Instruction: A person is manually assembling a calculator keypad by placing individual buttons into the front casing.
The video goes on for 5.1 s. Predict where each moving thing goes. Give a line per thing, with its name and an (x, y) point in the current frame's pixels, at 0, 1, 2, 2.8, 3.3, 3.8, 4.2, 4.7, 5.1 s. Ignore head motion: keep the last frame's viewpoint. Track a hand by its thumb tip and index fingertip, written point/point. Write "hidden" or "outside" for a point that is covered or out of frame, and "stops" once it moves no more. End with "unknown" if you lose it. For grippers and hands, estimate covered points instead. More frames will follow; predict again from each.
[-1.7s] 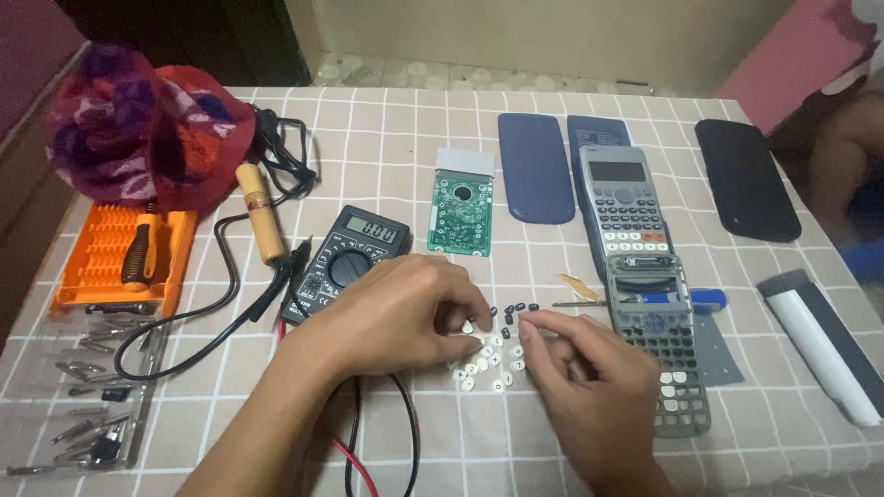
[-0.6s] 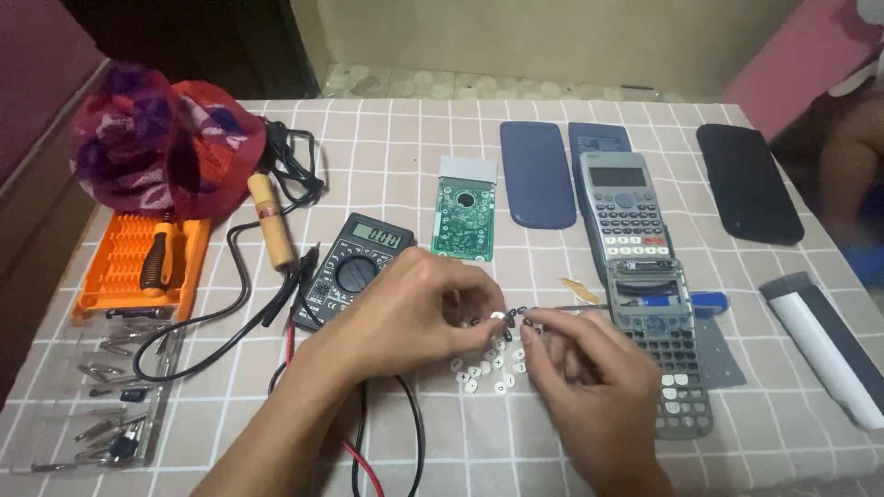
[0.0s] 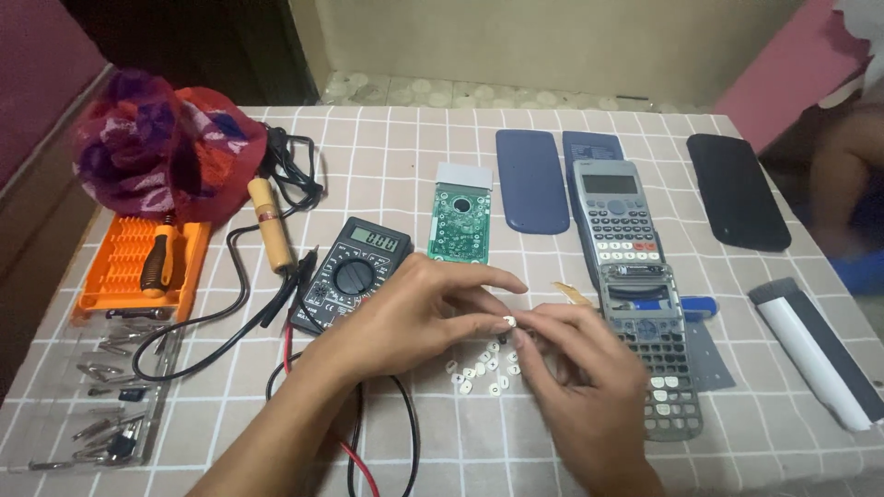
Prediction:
white number 4 button: (510, 322) (521, 319) (603, 391) (520, 385) stops
left hand: (504, 329)/(527, 292) (515, 322)/(530, 317) (507, 324)/(521, 292) (508, 309)/(519, 298) (495, 311)/(500, 292) (494, 311)/(492, 303) (492, 315)/(492, 301) (488, 315)/(490, 301) (495, 314)/(497, 306)
right hand: (516, 335)/(513, 314) (518, 335)/(532, 312) (598, 403)/(594, 384) (514, 391)/(515, 378) (535, 399)/(532, 373) (521, 401)/(512, 387) (519, 393)/(514, 371) (505, 368)/(505, 358) (508, 361)/(506, 351)

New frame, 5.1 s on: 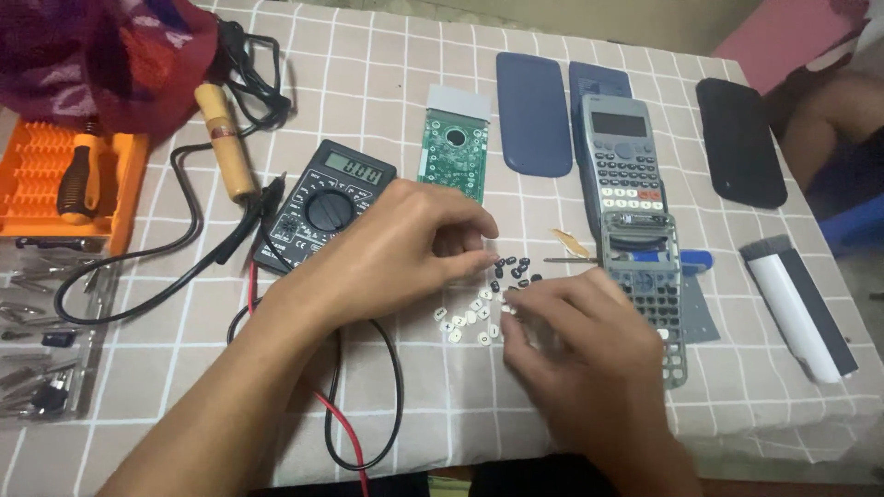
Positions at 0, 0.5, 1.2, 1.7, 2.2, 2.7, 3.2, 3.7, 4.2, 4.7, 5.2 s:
white number 7 button: (507, 306) (541, 289) (588, 316) (618, 334) (773, 364) (693, 341) (689, 339) (686, 338) (685, 339) (677, 338) (677, 338)
left hand: (498, 262)/(498, 252) (540, 290)/(548, 293) (537, 303)/(551, 281) (531, 290)/(545, 261) (526, 282)/(538, 252) (525, 282)/(537, 255) (528, 283)/(541, 255) (528, 279)/(542, 251) (530, 270)/(541, 252) (501, 207)/(508, 202) (463, 224)/(461, 226)
right hand: (508, 313)/(507, 302) (539, 291)/(548, 272) (528, 297)/(549, 277) (612, 348)/(630, 320) (770, 379)/(779, 347) (704, 362)/(700, 337) (696, 353)/(695, 332) (698, 355)/(698, 338) (700, 352)/(699, 342) (561, 421)/(551, 397) (536, 343)/(540, 395)

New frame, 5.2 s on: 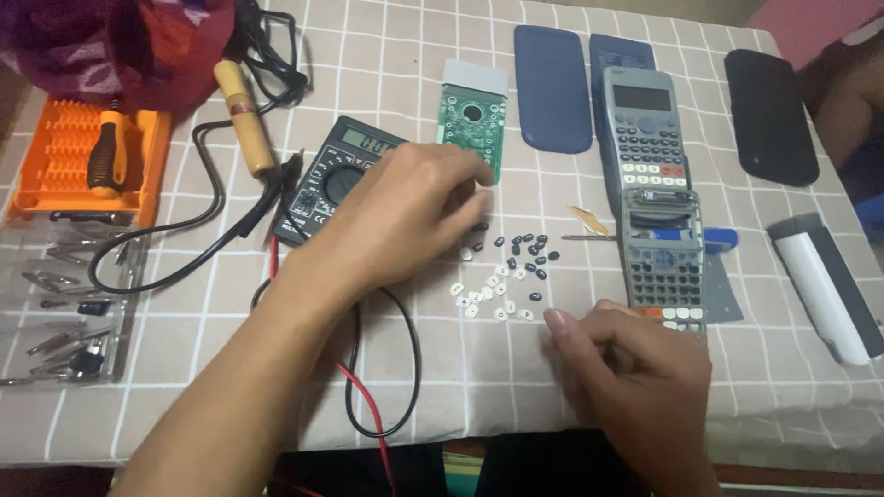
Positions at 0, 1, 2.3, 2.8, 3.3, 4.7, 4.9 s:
left hand: (483, 195)/(480, 198) (479, 230)/(489, 224) (478, 231)/(495, 225) (481, 235)/(494, 222) (480, 234)/(492, 227) stops
right hand: (555, 314)/(559, 366) (527, 319)/(547, 354) stops

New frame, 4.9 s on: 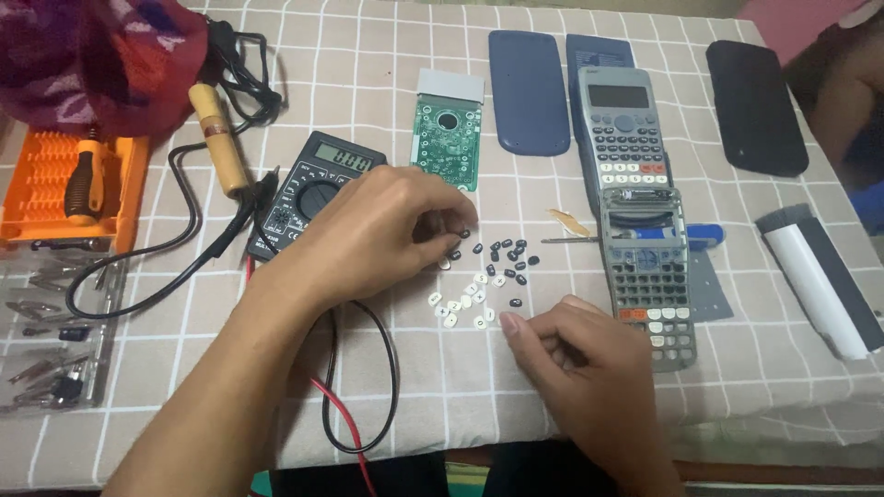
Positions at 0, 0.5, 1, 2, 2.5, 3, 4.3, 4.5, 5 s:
small black button: (533, 260) (533, 260) (533, 260) (574, 301) (578, 318) (588, 315) (580, 355) (575, 357) (538, 379)
right hand: (504, 321)/(524, 360) (504, 323)/(523, 359) (525, 315)/(528, 330) (584, 299)/(553, 305) (589, 320)/(571, 310) (595, 326)/(579, 304) (568, 342)/(560, 346) (579, 348)/(557, 348) (550, 373)/(536, 343)

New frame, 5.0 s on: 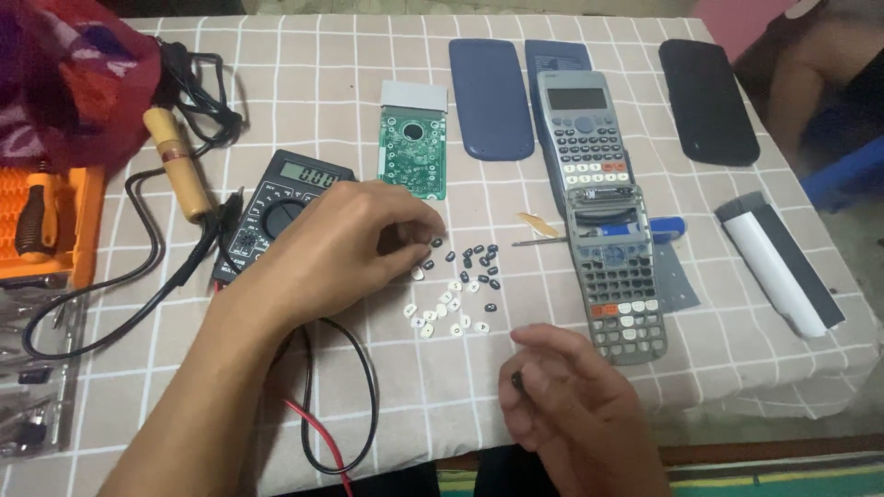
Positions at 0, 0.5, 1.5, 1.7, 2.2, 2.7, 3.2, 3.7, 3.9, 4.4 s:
small black button: (518, 381) (520, 391) hidden hidden hidden hidden hidden (602, 275) (591, 274) (591, 276)
right hand: (529, 374)/(514, 345) (526, 403)/(513, 378) (599, 440)/(582, 423) (617, 445)/(601, 424) (655, 426)/(640, 400) (632, 404)/(623, 385) (664, 379)/(665, 363) (611, 281)/(606, 274) (597, 283)/(595, 275) (600, 287)/(595, 274)

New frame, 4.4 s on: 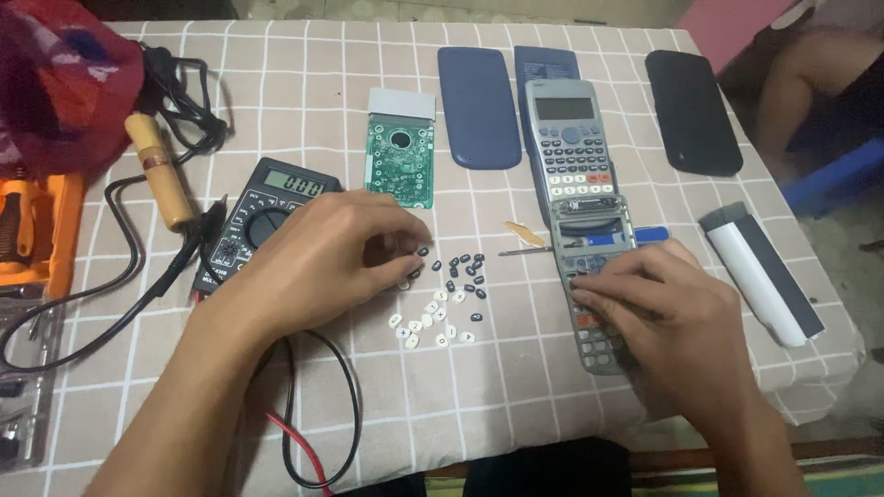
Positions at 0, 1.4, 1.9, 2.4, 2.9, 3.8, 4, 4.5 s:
white number 4 button: (467, 337) (467, 337) (467, 337) (467, 337) (464, 340) (458, 346) (457, 351) (455, 352)
left hand: (415, 264)/(422, 255) (417, 268)/(422, 256) (413, 269)/(421, 253) (408, 264)/(422, 252) (399, 256)/(416, 257) stops
right hand: (582, 297)/(577, 285) (584, 299)/(575, 288) (584, 299)/(574, 282) (586, 334)/(580, 318) (459, 361)/(459, 348) (463, 355)/(463, 341) (456, 363)/(466, 346) (454, 365)/(464, 336)

